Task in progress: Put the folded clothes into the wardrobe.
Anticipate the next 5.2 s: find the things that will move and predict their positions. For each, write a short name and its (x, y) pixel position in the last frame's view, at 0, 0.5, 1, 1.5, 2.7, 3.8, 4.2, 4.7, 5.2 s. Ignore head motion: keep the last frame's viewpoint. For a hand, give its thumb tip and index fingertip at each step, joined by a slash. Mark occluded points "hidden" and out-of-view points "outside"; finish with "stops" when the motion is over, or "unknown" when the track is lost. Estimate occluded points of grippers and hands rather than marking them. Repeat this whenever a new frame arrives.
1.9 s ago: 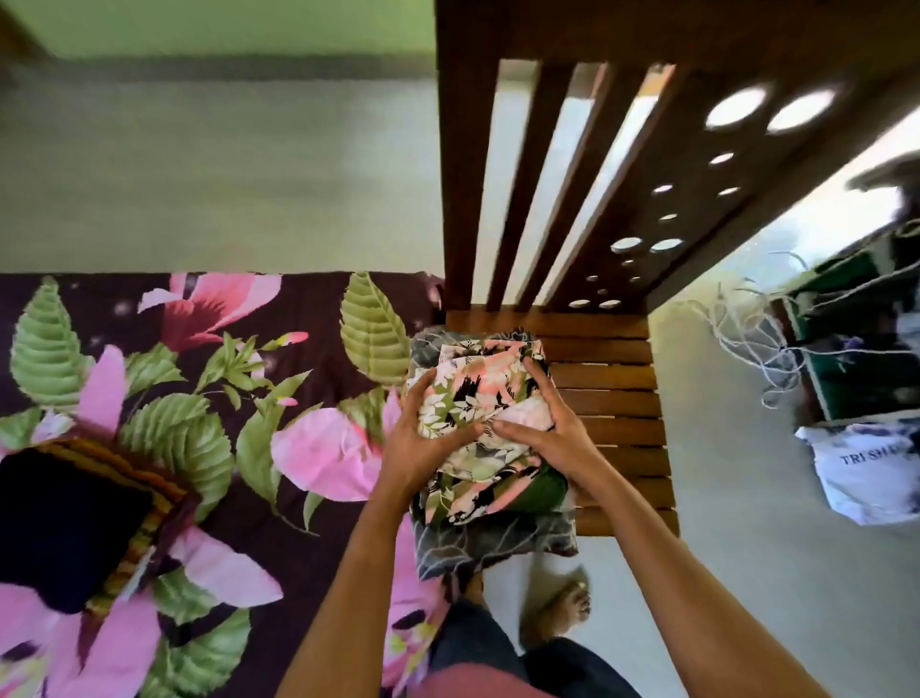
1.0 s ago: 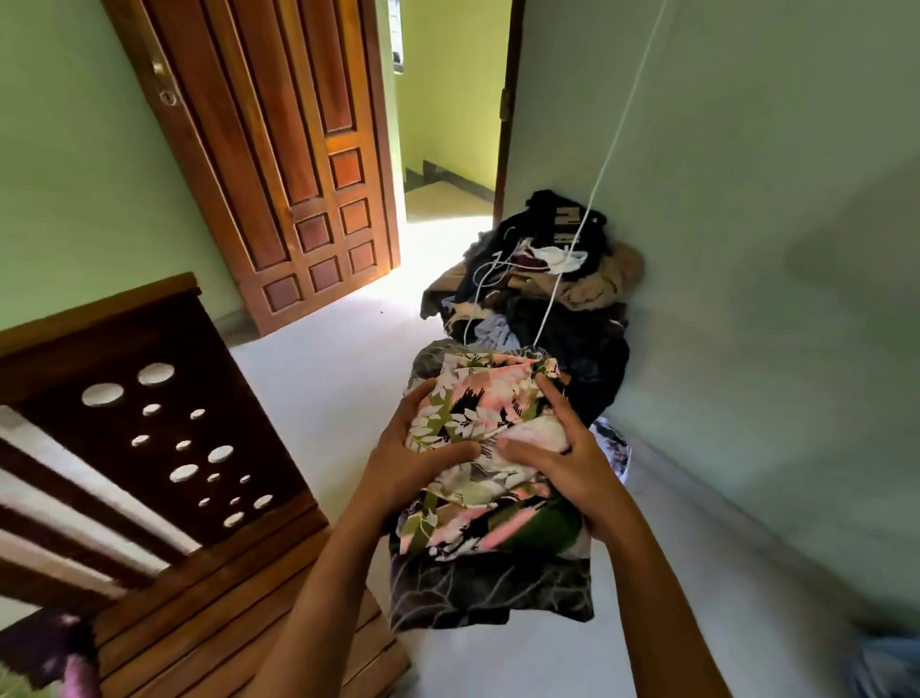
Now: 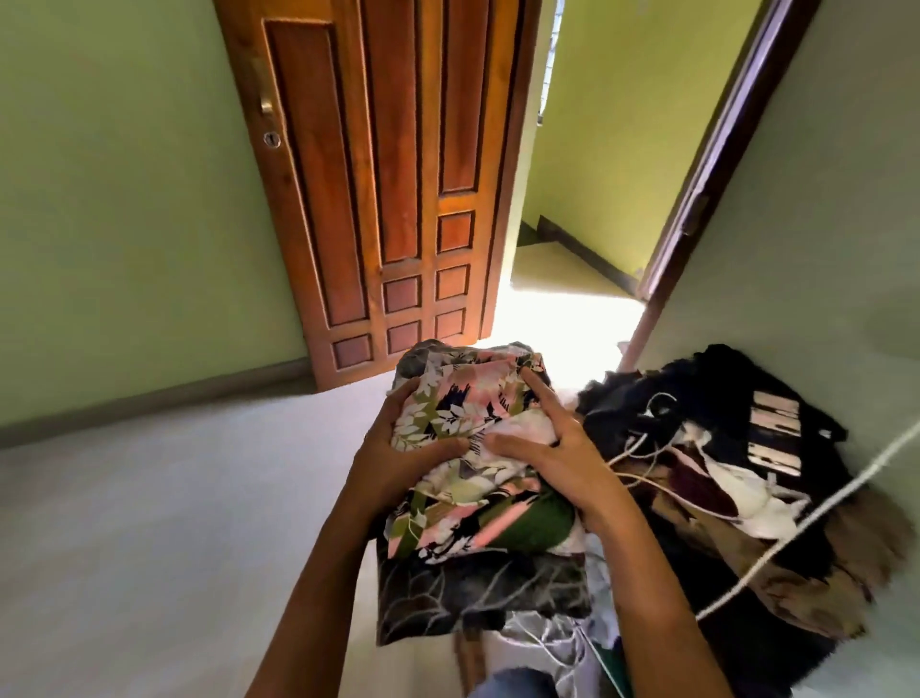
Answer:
folded clothes stack with floral top: (480, 489) (273, 286) outside outside outside hidden hidden hidden hidden
left hand: (462, 436)/(418, 369) (251, 262)/(195, 253) outside outside outside unknown
right hand: (477, 422)/(510, 355) (266, 271)/(263, 225) outside outside outside unknown

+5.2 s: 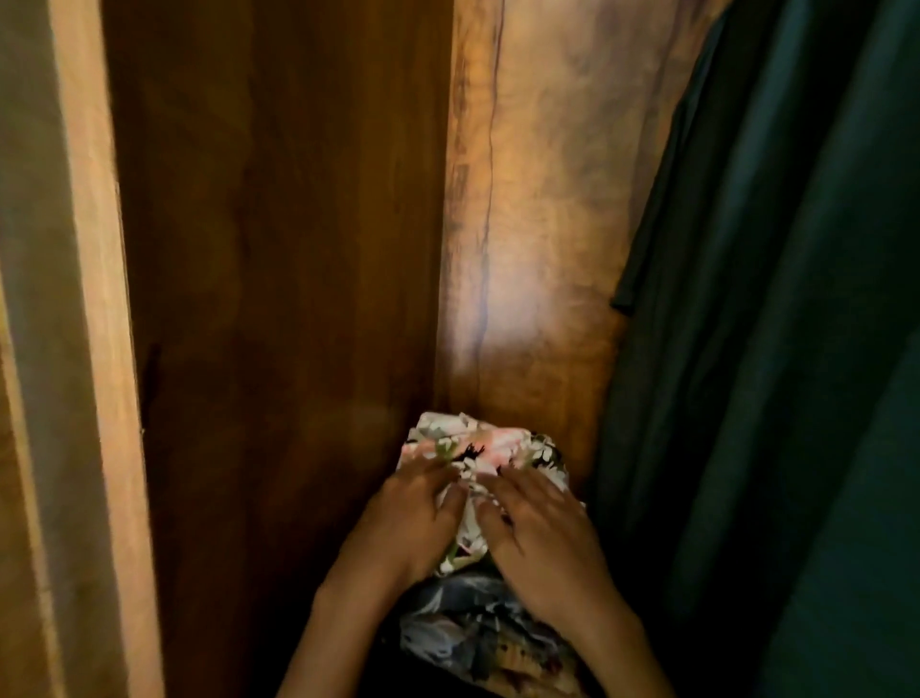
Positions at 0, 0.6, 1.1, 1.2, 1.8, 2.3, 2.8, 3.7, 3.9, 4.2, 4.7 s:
folded clothes stack with floral top: (477, 554) (460, 539) (414, 601) (414, 601) hidden hidden hidden hidden hidden hidden hidden
left hand: (467, 467)/(472, 451) (468, 486)/(465, 470) unknown
right hand: (476, 489)/(472, 456) (514, 512)/(529, 494) unknown

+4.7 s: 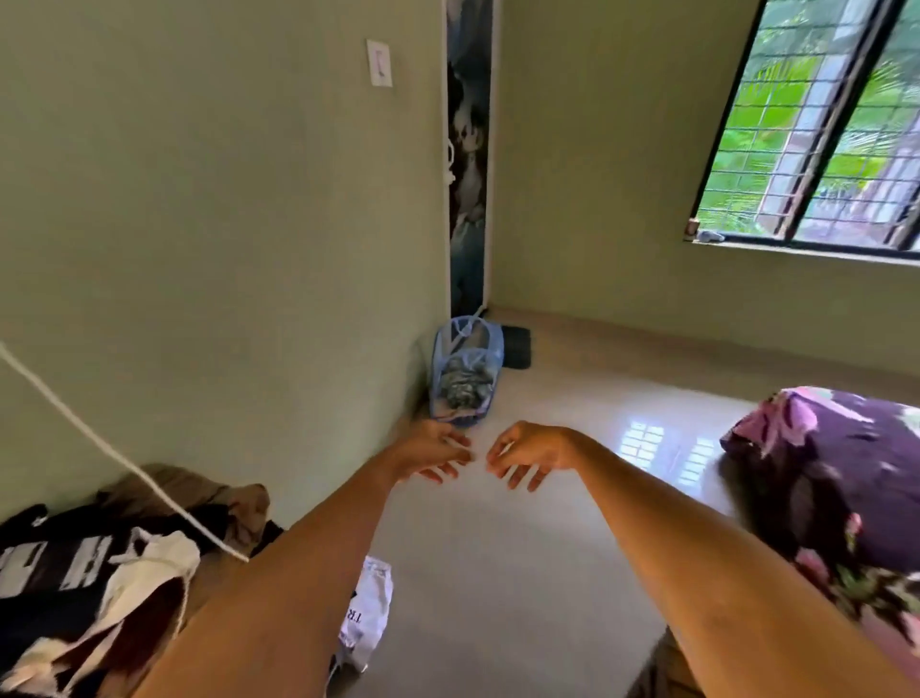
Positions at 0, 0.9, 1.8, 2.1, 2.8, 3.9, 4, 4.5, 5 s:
left hand: (473, 459)/(470, 448) (704, 345)/(706, 344) outside outside outside outside outside outside outside
right hand: (489, 473)/(489, 468) (713, 362)/(716, 368) outside outside outside outside outside outside outside

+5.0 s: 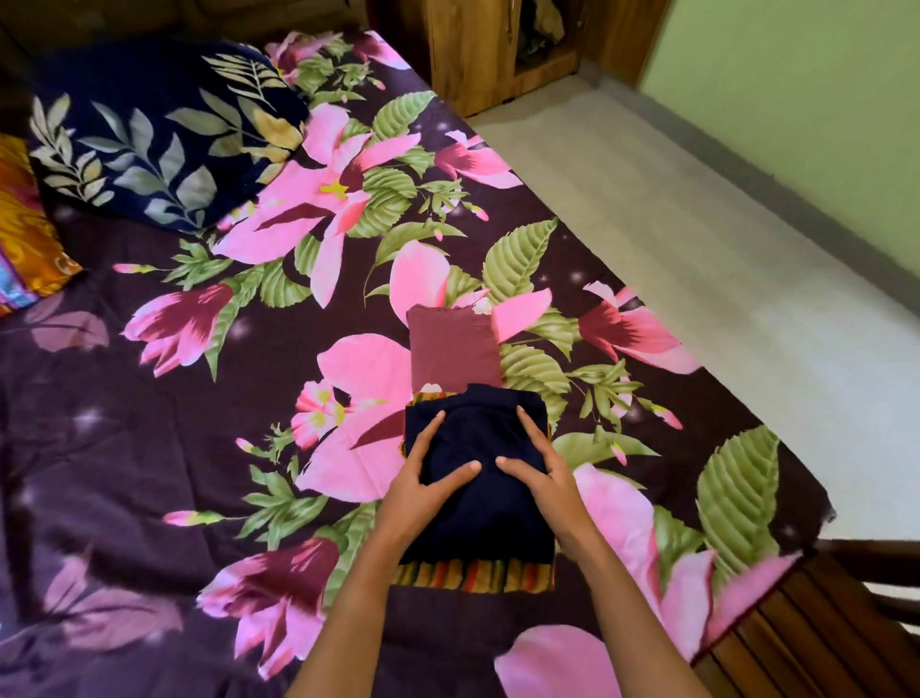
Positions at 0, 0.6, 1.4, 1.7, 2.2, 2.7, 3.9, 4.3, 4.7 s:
folded navy and striped clothes stack: (476, 486) outside hidden hidden hidden hidden outside outside outside
left hand: (481, 459)/(445, 405) outside unknown
right hand: (495, 460)/(511, 408) outside unknown

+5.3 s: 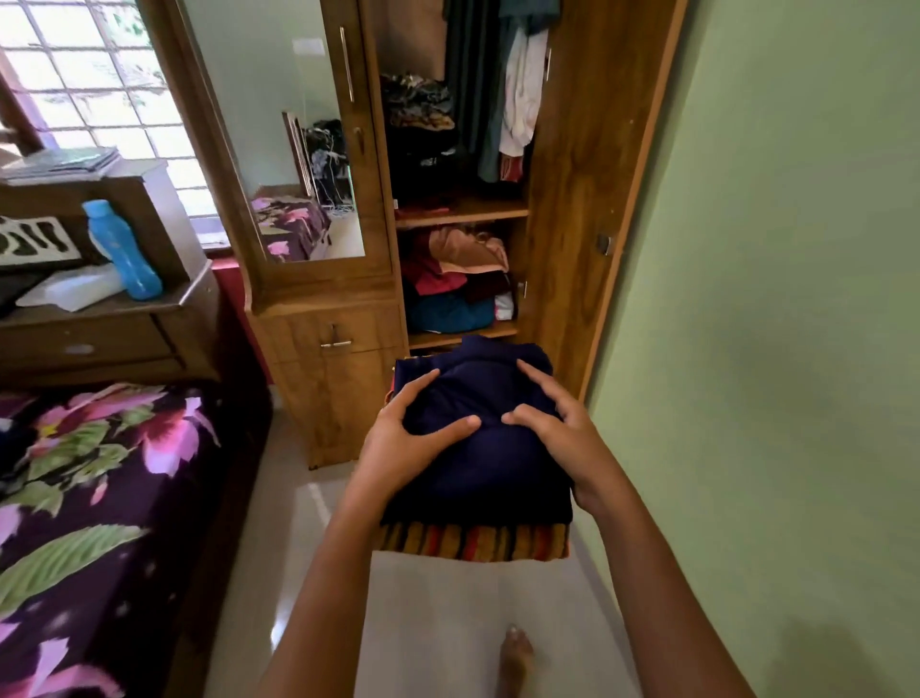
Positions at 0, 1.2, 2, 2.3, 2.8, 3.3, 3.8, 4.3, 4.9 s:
folded navy and striped clothes stack: (476, 449) (444, 58) (414, 72) (409, 69) (411, 62) (410, 52) (396, 54) hidden hidden
left hand: (474, 405)/(440, 352) (447, 30)/(427, 9) (401, 42)/(384, 31) (401, 55)/(396, 55) (404, 47)/(398, 47) (403, 47)/(395, 44) (483, 123)/(484, 116) (607, 302)/(629, 300) unknown
right hand: (501, 397)/(514, 344) (453, 31)/(457, 11) (409, 48)/(408, 46) (411, 57)/(397, 68) (416, 54)/(408, 54) (413, 53)/(412, 51) (490, 120)/(502, 110) (639, 315)/(678, 318) unknown

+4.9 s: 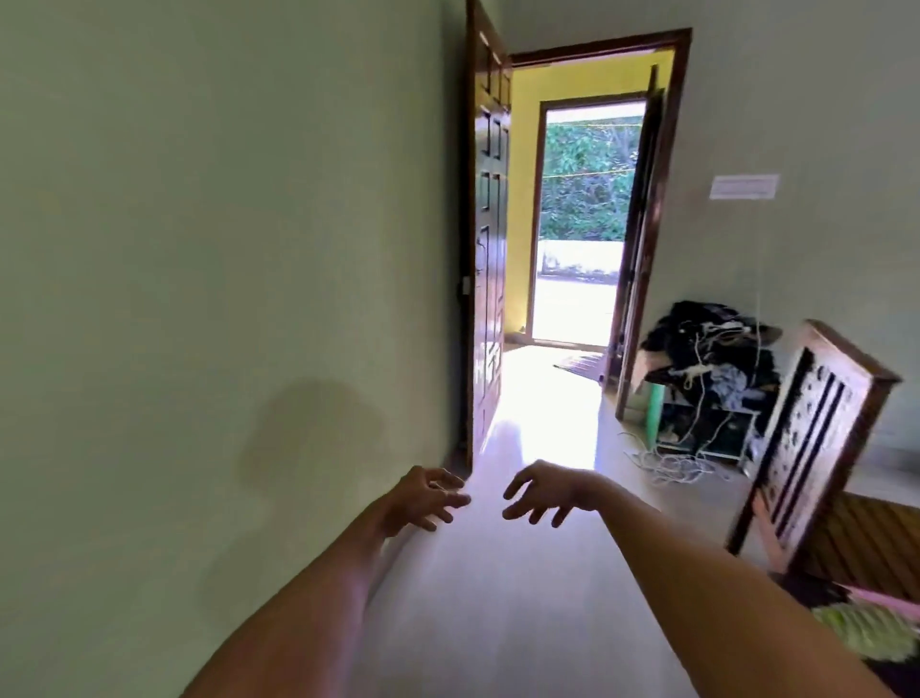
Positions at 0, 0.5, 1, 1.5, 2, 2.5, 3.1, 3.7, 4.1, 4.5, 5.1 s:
left hand: (471, 500)/(463, 491) (598, 386)/(595, 385) (631, 338)/(633, 338) (673, 316)/(673, 316) (723, 309)/(726, 309) (829, 305)/(833, 306) outside outside outside outside outside
right hand: (501, 517)/(506, 501) (615, 398)/(620, 398) (651, 345)/(654, 346) (683, 320)/(687, 323) (726, 312)/(733, 316) (833, 311)/(841, 315) outside outside outside outside outside

